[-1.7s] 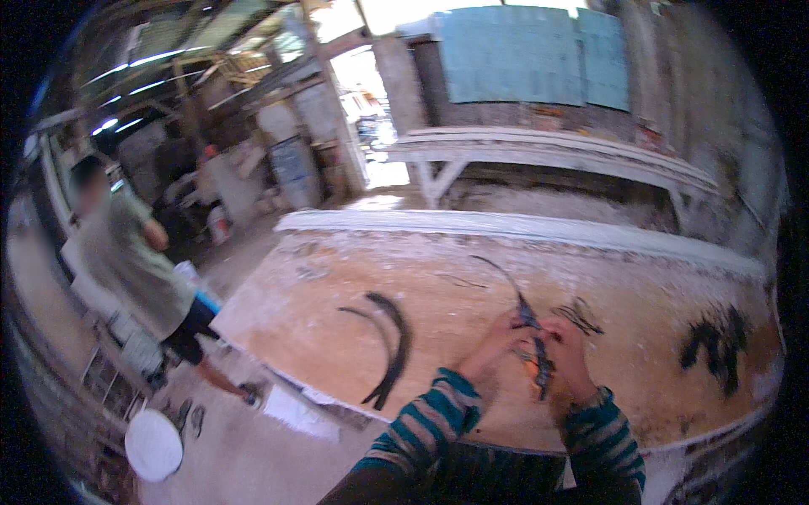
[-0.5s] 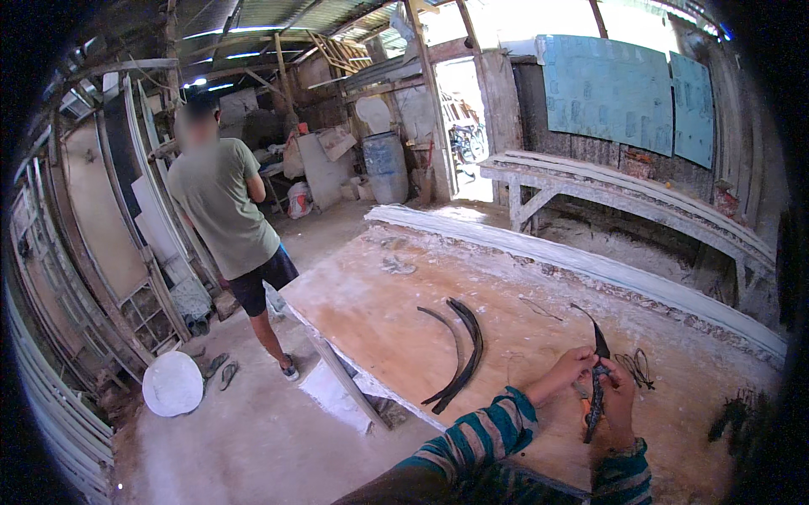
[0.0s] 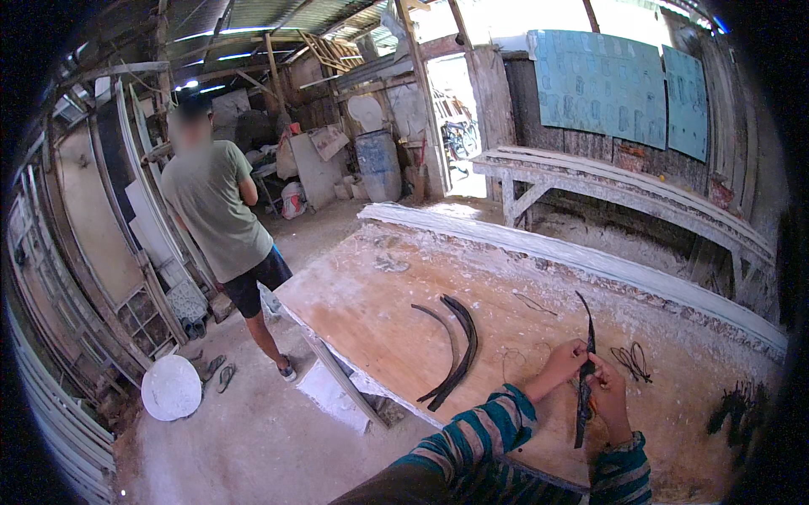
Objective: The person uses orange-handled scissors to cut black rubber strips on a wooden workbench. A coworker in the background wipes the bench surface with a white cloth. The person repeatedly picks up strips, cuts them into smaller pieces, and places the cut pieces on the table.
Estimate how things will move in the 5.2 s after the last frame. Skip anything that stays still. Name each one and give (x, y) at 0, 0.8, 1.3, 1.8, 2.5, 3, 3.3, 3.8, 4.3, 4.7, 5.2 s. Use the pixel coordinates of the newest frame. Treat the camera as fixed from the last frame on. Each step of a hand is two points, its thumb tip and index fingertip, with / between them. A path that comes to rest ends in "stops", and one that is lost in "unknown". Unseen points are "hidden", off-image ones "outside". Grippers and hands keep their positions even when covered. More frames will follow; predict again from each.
left hand: (585, 352)/(585, 352) (589, 366)/(598, 345) (591, 358)/(589, 360) (586, 350)/(589, 353) (593, 362)/(592, 367) (588, 353)/(583, 359) (592, 365)/(589, 369) (588, 350)/(588, 358) (592, 367)/(590, 368) (590, 355)/(585, 359) (591, 347)/(590, 352)
right hand: (588, 378)/(591, 359) (600, 372)/(602, 351) (598, 376)/(601, 351) (600, 373)/(605, 349) (603, 365)/(612, 352) (591, 374)/(606, 352) (603, 365)/(614, 349) (598, 370)/(610, 350) (605, 365)/(616, 349) (597, 369)/(611, 351) (599, 368)/(607, 353)

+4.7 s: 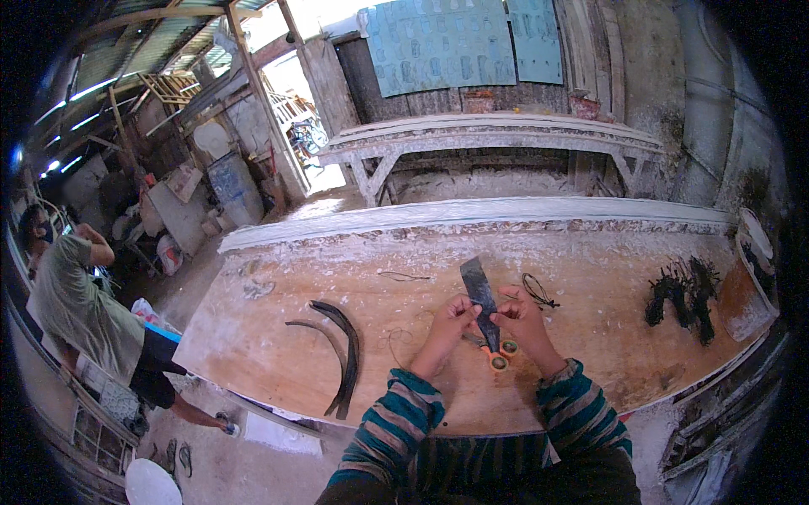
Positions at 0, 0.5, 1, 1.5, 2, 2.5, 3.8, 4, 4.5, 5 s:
wide black rubber strip: (483, 306) (483, 306) (481, 310) (483, 314) (486, 316) (548, 272) (475, 309) (478, 309) stops
left hand: (478, 306)/(474, 312) (475, 299)/(477, 303) (475, 302)/(472, 312) (487, 307)/(492, 309) (491, 317)/(494, 313) (482, 312)/(478, 297) (482, 315)/(484, 308) (482, 316)/(485, 310) (483, 318)/(486, 312) (486, 317)/(491, 314)
right hand: (493, 316)/(501, 294) (493, 315)/(497, 297) (494, 319)/(495, 307) (495, 313)/(496, 312) (497, 318)/(498, 323) (559, 268)/(561, 270) (490, 314)/(490, 314) (489, 316)/(490, 314) (489, 321)/(494, 319) (491, 318)/(493, 320)

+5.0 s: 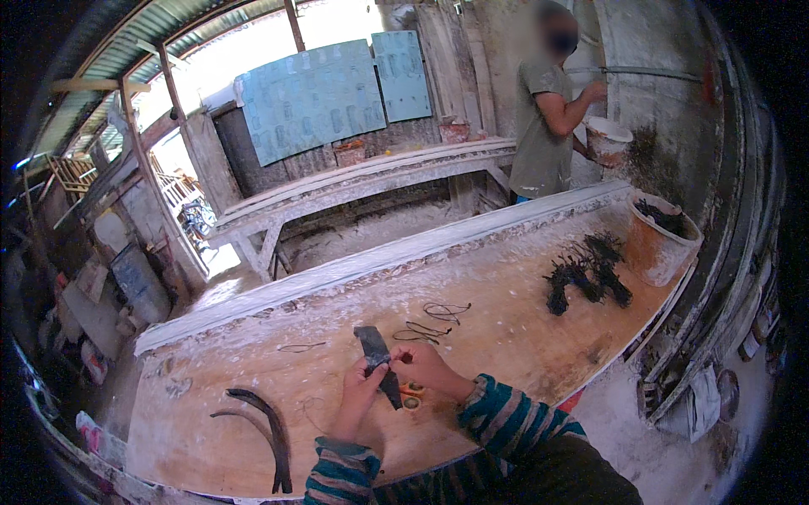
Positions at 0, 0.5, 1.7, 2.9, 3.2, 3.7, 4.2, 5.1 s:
wide black rubber strip: (379, 362) (384, 360) (268, 359) (384, 369) stops
thin curved black rubber strip: hidden hidden (368, 365) (357, 349) stops
left hand: (385, 365)/(389, 361) (388, 365)/(392, 359) (240, 376)/(242, 367) (390, 370)/(385, 357) (391, 370)/(388, 358) (388, 365)/(388, 362) (390, 366)/(391, 363) (383, 363)/(389, 360)
right hand: (390, 364)/(394, 366) (398, 360)/(395, 359) (412, 367)/(417, 361) (391, 364)/(390, 368) (393, 361)/(393, 364) stops

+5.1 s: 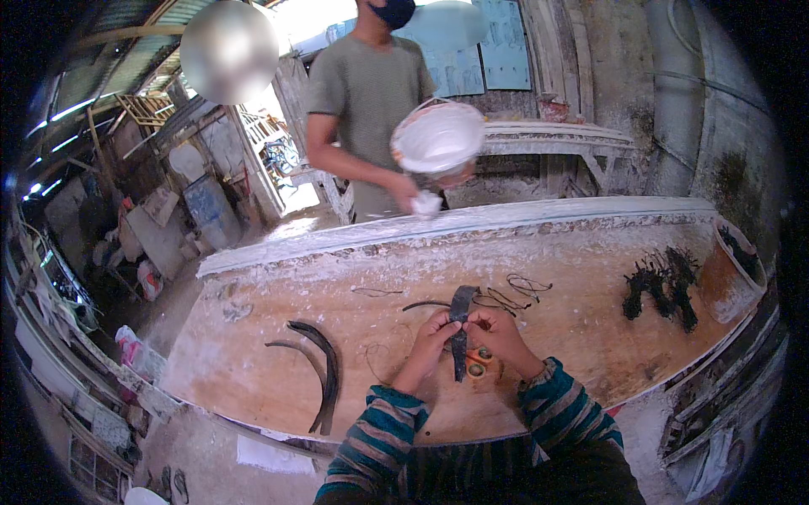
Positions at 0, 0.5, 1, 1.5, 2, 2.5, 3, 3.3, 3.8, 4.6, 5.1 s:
wide black rubber strip: (458, 323) (419, 304) (331, 294) (355, 304) (457, 321) (462, 325) (466, 328) (461, 329) (462, 330) (468, 326) (399, 294)
thin black rubber strip: hidden (479, 316) (471, 314) (469, 330) (422, 342) stops
left hand: (459, 323)/(465, 321) (392, 310)/(399, 294) (298, 312)/(303, 307) (343, 300)/(348, 295) (454, 320)/(453, 320) (460, 326)/(457, 320) (460, 327)/(459, 327) (454, 328)/(451, 331) (457, 331)/(454, 334) (464, 330)/(468, 328) (372, 303)/(379, 292)
right hand: (471, 326)/(469, 326) (477, 328)/(482, 327) (491, 327)/(499, 323) (491, 330)/(503, 327) (467, 318)/(464, 318) (467, 326)/(463, 323) (470, 325)/(469, 324) (465, 326)/(464, 325) (466, 331)/(474, 329) (469, 329)/(472, 329) (489, 320)/(496, 316)

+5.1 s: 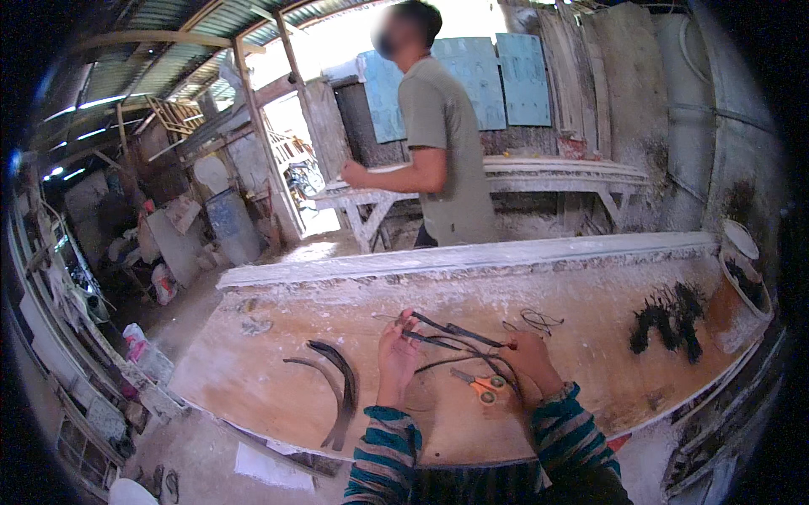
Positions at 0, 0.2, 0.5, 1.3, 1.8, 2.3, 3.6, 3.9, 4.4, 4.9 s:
wide black rubber strip: (420, 322) (370, 322) (342, 334) (406, 337) (477, 354) (465, 331) (483, 318) (490, 322) (459, 289) (471, 344)
thin black rubber strip: (479, 337) (469, 335) (466, 344) (485, 352) stops
left hand: (394, 329)/(400, 319) (343, 330)/(345, 315) (327, 337)/(329, 320) (405, 326)/(405, 325) (464, 353)/(469, 351) (429, 328)/(433, 323) (425, 330)/(426, 324) (436, 344)/(437, 338) (460, 344)/(461, 344) (468, 348)/(469, 347)
right hand: (502, 351)/(509, 348) (513, 347)/(519, 343) (510, 353)/(517, 349) (500, 364)/(505, 359) (490, 353)/(499, 317) (507, 338)/(504, 344) (551, 305)/(546, 300) (566, 300)/(558, 292) (497, 341)/(495, 333) (486, 355)/(484, 352)

